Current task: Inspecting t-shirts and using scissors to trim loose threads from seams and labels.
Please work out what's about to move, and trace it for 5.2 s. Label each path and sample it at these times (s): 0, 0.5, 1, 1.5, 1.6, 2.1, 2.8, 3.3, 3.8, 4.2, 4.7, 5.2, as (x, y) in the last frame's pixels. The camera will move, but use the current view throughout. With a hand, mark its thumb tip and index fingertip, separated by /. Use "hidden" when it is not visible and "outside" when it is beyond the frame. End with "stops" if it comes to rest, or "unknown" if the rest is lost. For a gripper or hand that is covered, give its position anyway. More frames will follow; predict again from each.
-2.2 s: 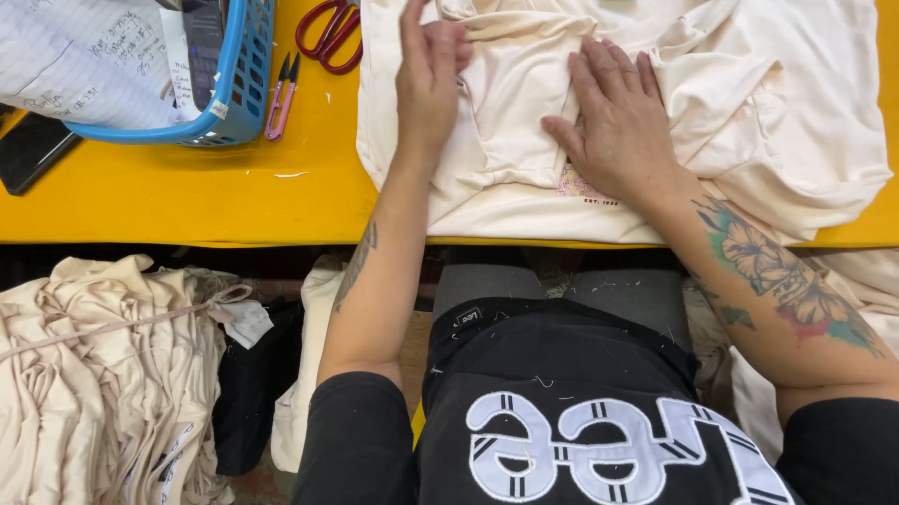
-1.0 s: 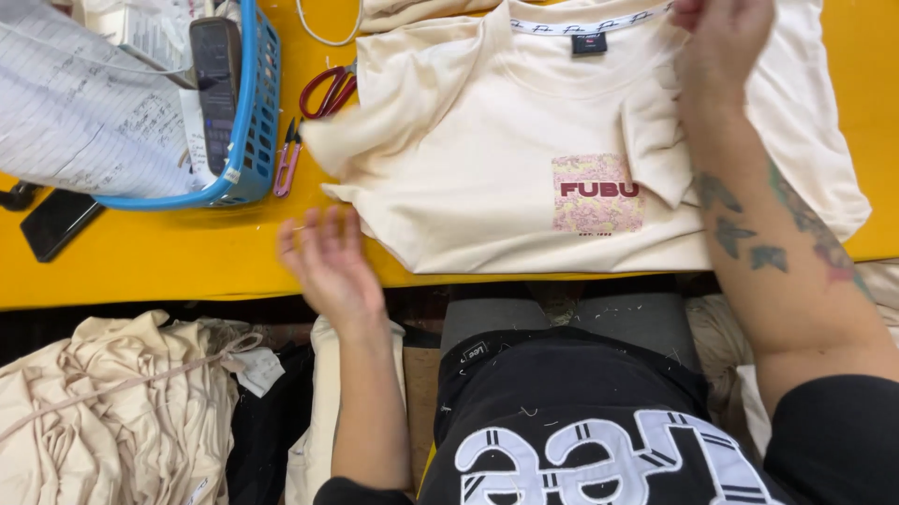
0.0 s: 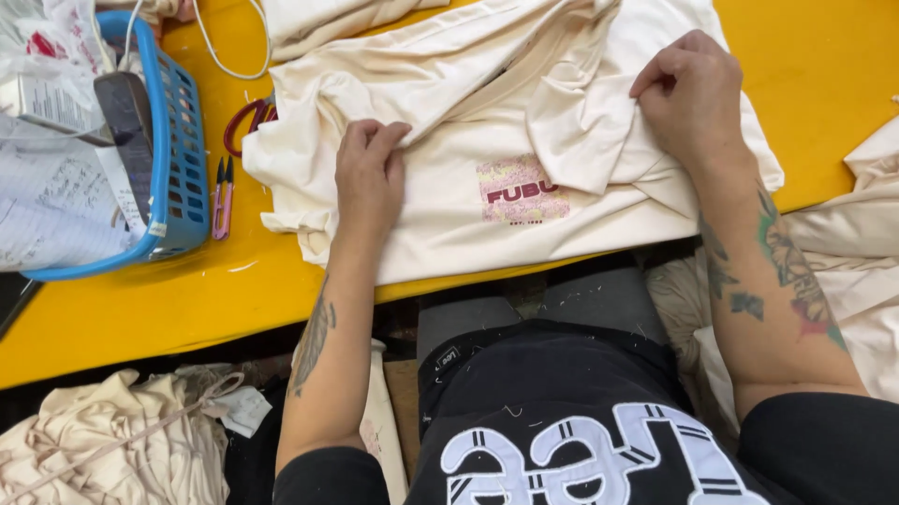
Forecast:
cream FUBU t-shirt: (513, 140) (513, 142) (513, 147) (508, 148) (508, 148) (507, 143) (495, 150) (508, 142) (517, 142) stops
pink thread snips with black blades: (222, 198) (222, 198) (222, 198) (222, 198) (222, 198) (222, 198) (222, 198) (237, 206) (386, 216) (415, 213) (415, 202) (412, 195)
left hand: (392, 147)/(407, 122) (377, 173)/(388, 158) (387, 189)/(403, 182) (393, 187)/(393, 180) (393, 188)/(392, 179) (397, 188)/(385, 162) (329, 163)/(323, 145) (232, 215)/(227, 202) (398, 227)/(382, 186) (428, 225)/(411, 198) (424, 212)/(408, 185) (417, 206)/(409, 186)
right hand: (660, 78)/(638, 74) (630, 80)/(607, 62) (671, 155)/(629, 155) (633, 158)/(635, 143) (620, 164)/(633, 134) (608, 163)/(627, 129) (441, 143)/(446, 133) (435, 177)/(436, 161) (429, 183)/(431, 171) (440, 180)/(442, 169) (435, 181)/(435, 170) (429, 186)/(426, 175)

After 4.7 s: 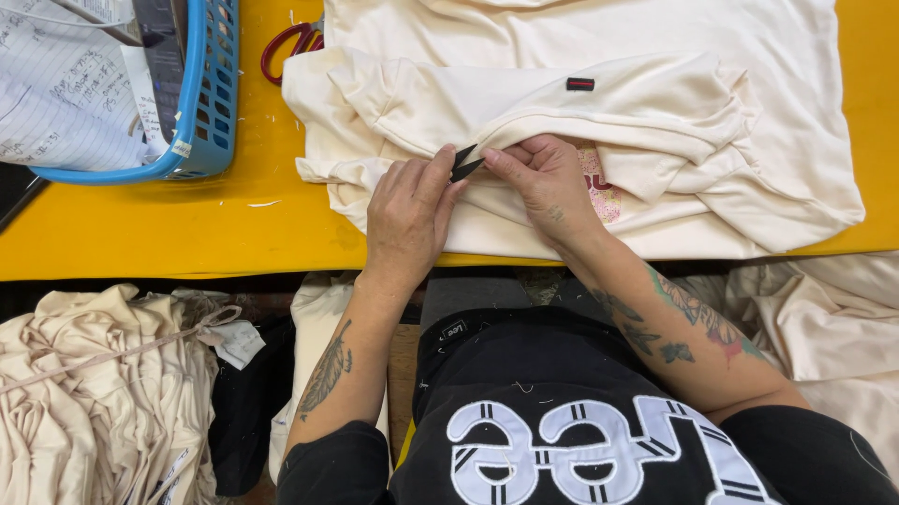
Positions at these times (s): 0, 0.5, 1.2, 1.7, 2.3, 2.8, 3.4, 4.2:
pink thread snips with black blades: (457, 168) (455, 160) (457, 163) (461, 158) (459, 160) (454, 177) (471, 195) (469, 194)
left hand: (463, 180)/(453, 149) (456, 173)/(452, 150) (459, 174)/(454, 152) (459, 172)/(457, 147) (461, 172)/(454, 146) (481, 181)/(466, 151) (463, 191)/(479, 161) (465, 192)/(474, 175)
right hand: (479, 149)/(479, 137) (473, 153)/(471, 140) (479, 149)/(480, 135) (478, 149)/(481, 134) (479, 149)/(484, 132) (495, 234)/(491, 197) (550, 218)/(561, 163) (545, 211)/(569, 156)

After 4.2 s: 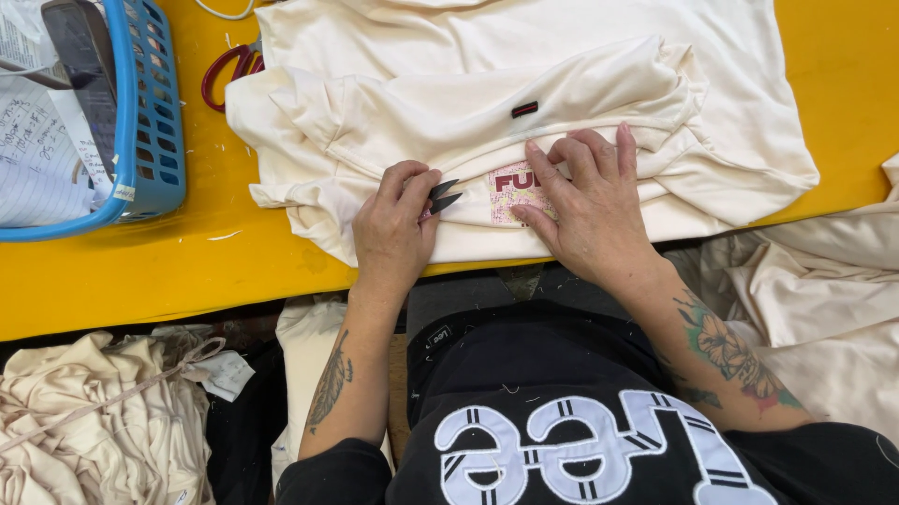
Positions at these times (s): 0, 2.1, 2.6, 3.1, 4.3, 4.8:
cream FUBU t-shirt: (527, 129) (515, 118) (516, 114) (509, 111) (531, 106) (523, 109)
pink thread snips with black blades: (434, 199) (268, 4) (275, 2) outside (288, 204) (306, 212)
left hand: (430, 198)/(437, 180) (285, 15)/outside (300, 12)/outside (297, 16)/(287, 1) (313, 195)/(302, 201) (330, 197)/(307, 195)

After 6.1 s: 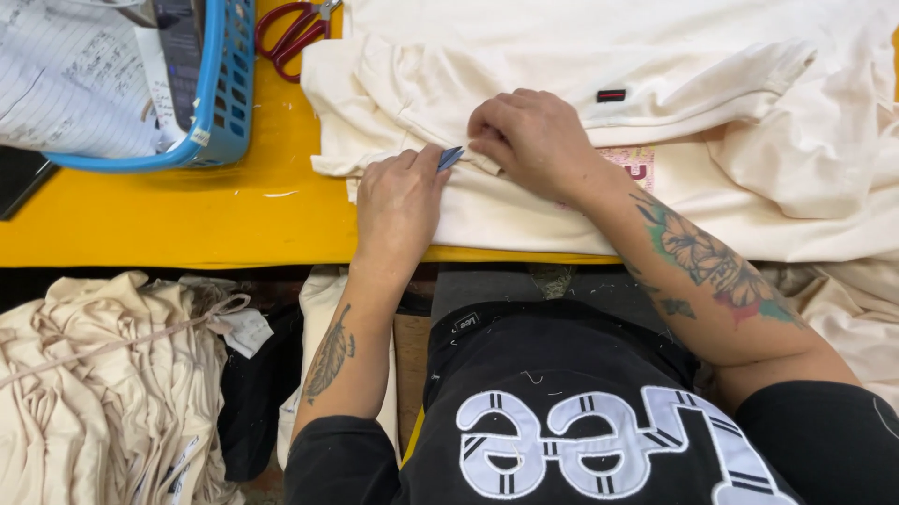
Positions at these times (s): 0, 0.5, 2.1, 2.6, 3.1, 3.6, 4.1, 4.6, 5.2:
cream FUBU t-shirt: (607, 123) (605, 122) (535, 60) (602, 78) (674, 98) (580, 108) (572, 116) (581, 129) (575, 129)
pink thread snips with black blades: (444, 161) (449, 158) hidden hidden (178, 207) (440, 145) (425, 166) (428, 164) (624, 138)
left hand: (445, 175)/(436, 160) (445, 170)/(432, 172) outside unknown

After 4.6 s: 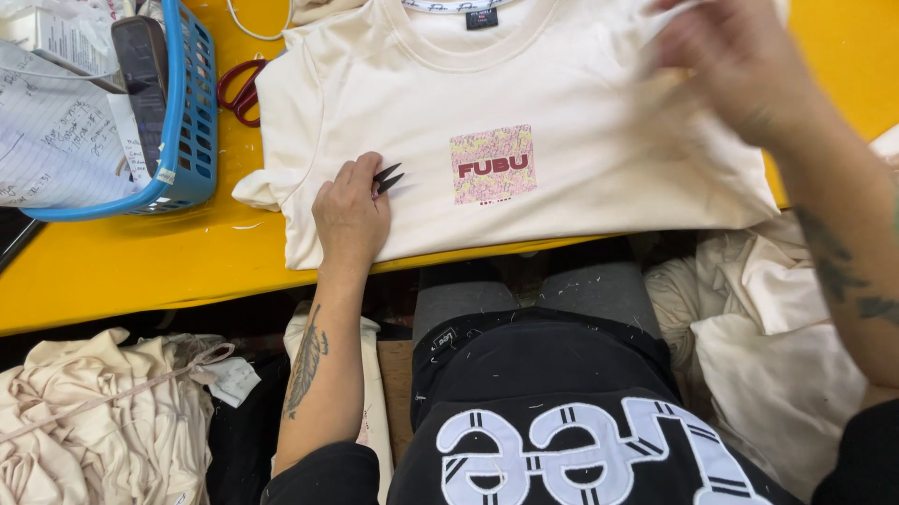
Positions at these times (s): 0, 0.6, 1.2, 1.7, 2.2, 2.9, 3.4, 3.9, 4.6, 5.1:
cream FUBU t-shirt: (506, 129) (502, 130) (511, 129) (510, 130) (509, 137) (517, 127) (547, 207) (567, 171) (567, 156) (564, 167)
pink thread snips with black blades: (382, 181) (545, 132) (270, 184) (354, 188) (397, 211) (343, 251) (315, 305) (331, 117) (431, 245) (316, 135)
left hand: (365, 187)/(378, 166) (528, 146)/(561, 112) (295, 180)/(256, 149) (346, 192)/(360, 175) (392, 226)/(399, 184) (365, 252)/(340, 224) (359, 307)/(364, 288) (336, 122)/(325, 105) (444, 252)/(458, 237) (327, 133)/(314, 97)
right hand: (671, 28)/(659, 19) (644, 166)/(671, 120) (597, 191)/(616, 126) (474, 207)/(478, 158) (433, 149)/(425, 149) (653, 222)/(690, 160) unknown

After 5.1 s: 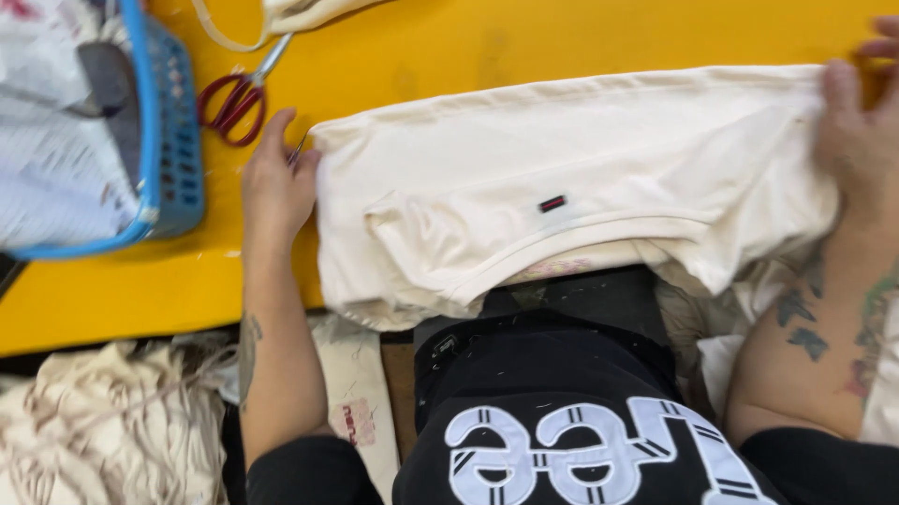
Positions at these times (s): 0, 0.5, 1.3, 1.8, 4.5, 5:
cream FUBU t-shirt: (562, 182) (574, 171) (545, 190) (542, 63) outside outside
pink thread snips with black blades: (296, 154) (308, 137) (362, 307) (274, 166) outside (476, 146)
left hand: (308, 152)/(291, 113) (339, 149)/(313, 120) (379, 319)/(360, 297) (293, 149)/(313, 140) outside (513, 169)/(517, 146)
right hand: (842, 66)/(862, 46) (826, 99)/(808, 93) (760, 254)/(801, 254) (760, 133)/(834, 49) outside unknown

